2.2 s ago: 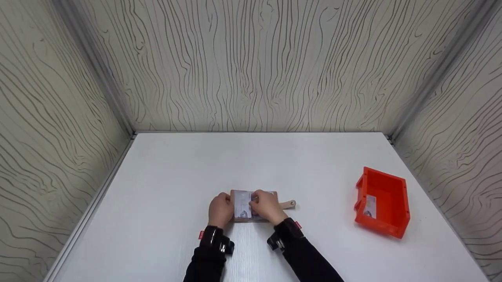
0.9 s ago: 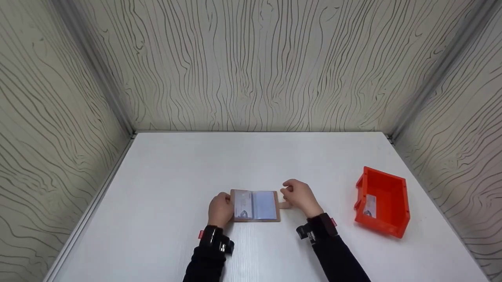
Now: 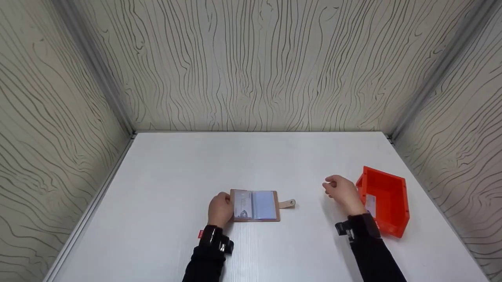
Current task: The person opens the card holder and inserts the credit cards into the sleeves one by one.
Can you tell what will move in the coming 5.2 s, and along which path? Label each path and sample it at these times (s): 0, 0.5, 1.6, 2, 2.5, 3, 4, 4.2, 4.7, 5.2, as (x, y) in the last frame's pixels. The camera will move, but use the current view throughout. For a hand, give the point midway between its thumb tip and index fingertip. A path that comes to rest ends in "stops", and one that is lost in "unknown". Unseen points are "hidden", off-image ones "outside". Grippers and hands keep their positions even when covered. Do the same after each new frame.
right hand: (330, 190) (352, 188) (381, 197) (380, 199) (377, 205) (377, 211) (376, 207) (376, 205) (380, 201) (379, 199)

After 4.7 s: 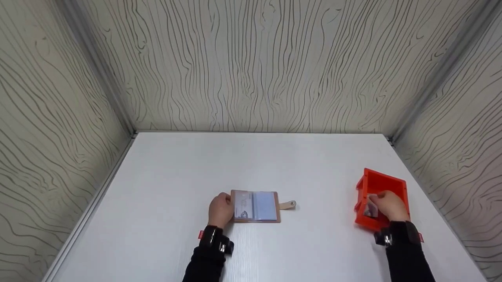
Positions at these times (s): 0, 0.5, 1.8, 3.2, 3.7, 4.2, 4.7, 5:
silver printed credit card: (371, 207) (371, 203) (373, 202) (375, 182) (357, 179) (337, 177) (316, 178) (307, 180)
right hand: (380, 203) (380, 201) (383, 205) (391, 186) (371, 182) (350, 178) (330, 181) (320, 183)

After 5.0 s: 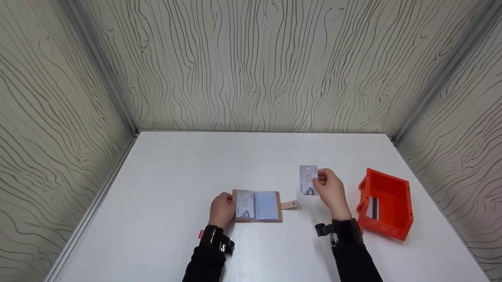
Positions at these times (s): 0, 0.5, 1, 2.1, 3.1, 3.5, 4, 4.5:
silver printed credit card: (309, 180) (301, 183) (289, 186) (267, 191) (264, 191) (259, 191) (255, 194) (252, 197)
left hand: (239, 205) (237, 205) (246, 197) (265, 197) (262, 196) (258, 195) (253, 198) (250, 200)
right hand: (322, 183) (314, 186) (302, 188) (280, 194) (279, 194) (284, 196) (283, 199) (284, 204)

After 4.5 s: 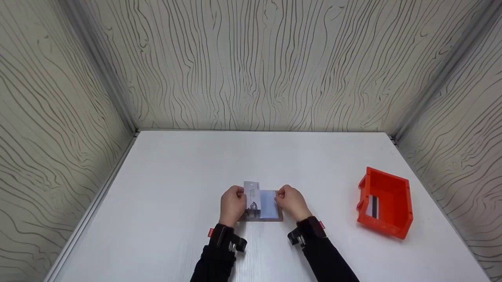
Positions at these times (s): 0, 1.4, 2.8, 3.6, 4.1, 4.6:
silver printed credit card: (252, 196) (249, 203) (252, 204) (259, 204) (265, 203) (266, 204)
left hand: (250, 199) (246, 207) (251, 209) (258, 209) (261, 207) (262, 208)

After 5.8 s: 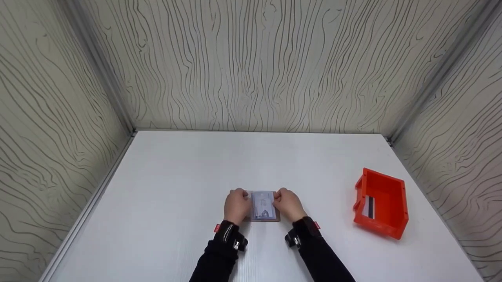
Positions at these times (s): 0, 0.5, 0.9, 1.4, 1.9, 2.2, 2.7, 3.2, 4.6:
left hand: (253, 204) (244, 200) (237, 199) stops
right hand: (281, 206) (281, 207) (282, 207) (282, 207) (281, 207) (281, 207) (281, 205) (279, 201) (277, 197)

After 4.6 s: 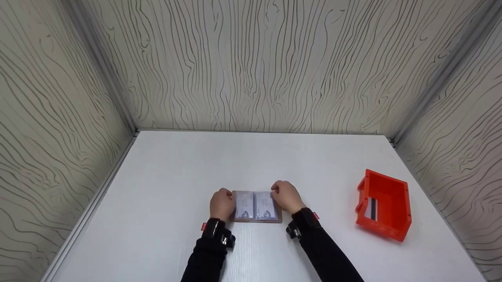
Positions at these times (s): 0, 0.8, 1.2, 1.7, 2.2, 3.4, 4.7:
silver printed credit card: (265, 204) (260, 202) (256, 203) (252, 203) (250, 204) (243, 205) (243, 205)
right hand: (278, 198) (269, 192) (261, 194) (258, 195) (256, 196) (253, 208) (254, 210)

